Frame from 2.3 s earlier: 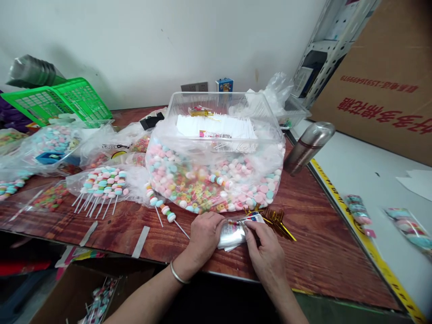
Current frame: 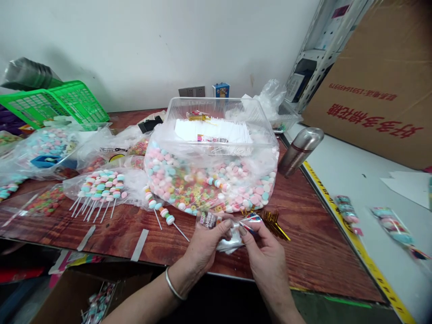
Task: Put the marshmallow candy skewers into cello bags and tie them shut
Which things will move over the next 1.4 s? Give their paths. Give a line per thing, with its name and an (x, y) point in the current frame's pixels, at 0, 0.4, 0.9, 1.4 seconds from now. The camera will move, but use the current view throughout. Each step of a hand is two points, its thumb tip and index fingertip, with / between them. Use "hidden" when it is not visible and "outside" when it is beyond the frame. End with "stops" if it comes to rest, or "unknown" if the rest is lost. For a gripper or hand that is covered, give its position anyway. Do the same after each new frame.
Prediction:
left hand: (232, 221)/(229, 219) (226, 214)/(222, 220) (215, 205)/(212, 214) (222, 213)/(218, 216)
right hand: (240, 228)/(239, 227) (242, 227)/(243, 242) (244, 234)/(238, 226) (236, 232)/(230, 227)

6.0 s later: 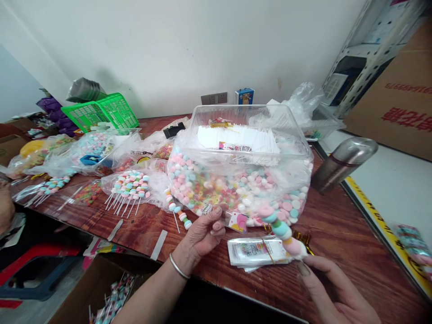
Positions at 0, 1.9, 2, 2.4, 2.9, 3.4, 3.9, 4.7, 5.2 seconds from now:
printed clear cello bag: (228, 217) (231, 221) (231, 221) (232, 213) (230, 212) (234, 213) (238, 217) (242, 220) (238, 219)
pastel marshmallow skewer with pink tip: (282, 231) hidden hidden (258, 252) (250, 247) (250, 245) (248, 237) (245, 228) (242, 225)
left hand: (222, 211)/(225, 208) (229, 210)/(223, 219) (231, 211)/(224, 219) (237, 208)/(237, 208) (244, 210)/(243, 216) (242, 211)/(249, 219) (245, 212)/(253, 225) (251, 214)/(255, 221) (245, 211)/(251, 218)

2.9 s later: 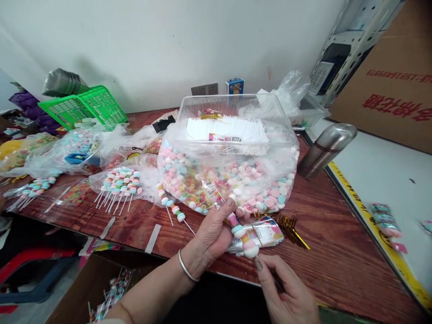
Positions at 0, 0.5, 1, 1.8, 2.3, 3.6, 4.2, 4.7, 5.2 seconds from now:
printed clear cello bag: (219, 202) (223, 202) (228, 205) (232, 208) (228, 208) (234, 207) (239, 219) (241, 237) (236, 216)
pastel marshmallow skewer with pink tip: (240, 233) (240, 232) (237, 224) (234, 215) (231, 213) (233, 205) (238, 216) (240, 236) (236, 216)
left hand: (232, 199)/(232, 205) (230, 199)/(237, 207) (234, 200)/(241, 212) (240, 202)/(244, 209) (234, 199)/(240, 206) (247, 223)/(263, 226) (244, 235)/(255, 239) (252, 262)/(258, 261) (245, 230)/(245, 232)
right hand: (257, 265)/(251, 260) (256, 253)/(252, 274) (251, 258)/(247, 255) (248, 248)/(245, 247) (253, 247)/(251, 255) (252, 239)/(244, 242) (245, 248)/(239, 254) (254, 260)/(244, 275) (312, 249)/(308, 251)

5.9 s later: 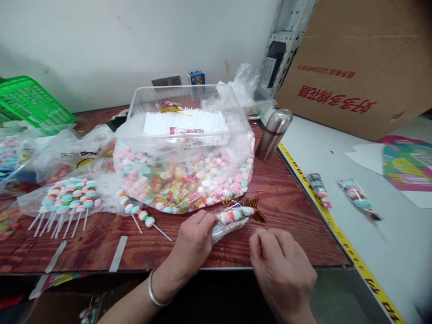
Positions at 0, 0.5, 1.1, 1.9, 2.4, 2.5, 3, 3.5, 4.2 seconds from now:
printed clear cello bag: (232, 216) (234, 214) (234, 213) (230, 203) (231, 206) (230, 207) (220, 226) (172, 301) hidden
pastel marshmallow skewer with pink tip: (233, 215) (235, 213) (235, 212) (230, 203) (231, 206) (230, 207) (220, 225) (172, 301) hidden
gold twist tie: (254, 231) (227, 228) (225, 225) (218, 217) (219, 224) (218, 226) (219, 243) hidden hidden
left hand: (211, 223)/(221, 224) (217, 226)/(225, 219) (215, 226)/(226, 216) (220, 217)/(218, 217) (220, 226)/(221, 208) (220, 229)/(222, 204) (209, 228)/(237, 232) (176, 302)/(183, 305) (72, 240)/(83, 233)
right hand: (255, 231)/(255, 235) (229, 234)/(229, 246) (227, 234)/(226, 247) (217, 222)/(219, 220) (221, 226)/(221, 230) (222, 227)/(221, 232) (227, 248)/(223, 245) (179, 260)/(176, 261) (160, 231)/(160, 229)

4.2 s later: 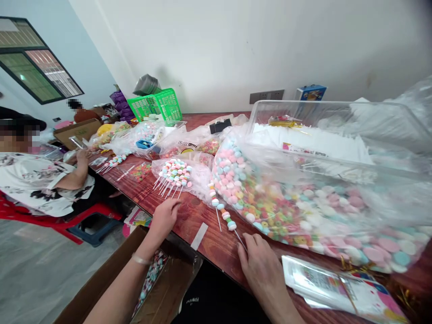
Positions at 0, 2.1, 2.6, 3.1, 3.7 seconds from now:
marshmallow skewer with green ring: (228, 221) (280, 256) (253, 231) (229, 214) hidden
pink marshmallow: (189, 184) hidden hidden hidden (198, 177)
left hand: (178, 204)/(182, 203) (272, 231)/(274, 224) (229, 210)/(227, 196) (191, 160)/(188, 157) (197, 175)/(199, 175)

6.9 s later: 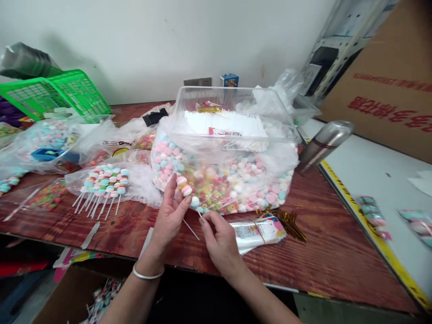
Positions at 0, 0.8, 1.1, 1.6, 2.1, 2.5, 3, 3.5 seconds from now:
marshmallow skewer with blue base: (188, 192) (215, 181) stops
printed clear cello bag: (258, 232) (258, 232) (257, 234) (263, 229) (261, 228) (264, 237) (269, 230) (254, 235)
left hand: (190, 197)/(177, 174) (224, 224)/(234, 218) (226, 233)/(231, 233) (259, 239)/(260, 227) (257, 234)/(252, 220) (246, 230)/(243, 216) (276, 263)/(271, 228) (255, 230)/(244, 234)
right hand: (204, 219)/(200, 225) (237, 232)/(239, 235) (246, 230)/(241, 233) (259, 229)/(251, 228) (264, 240)/(257, 231) (288, 239)/(275, 226) (287, 237)/(282, 232) (271, 243)/(270, 248)

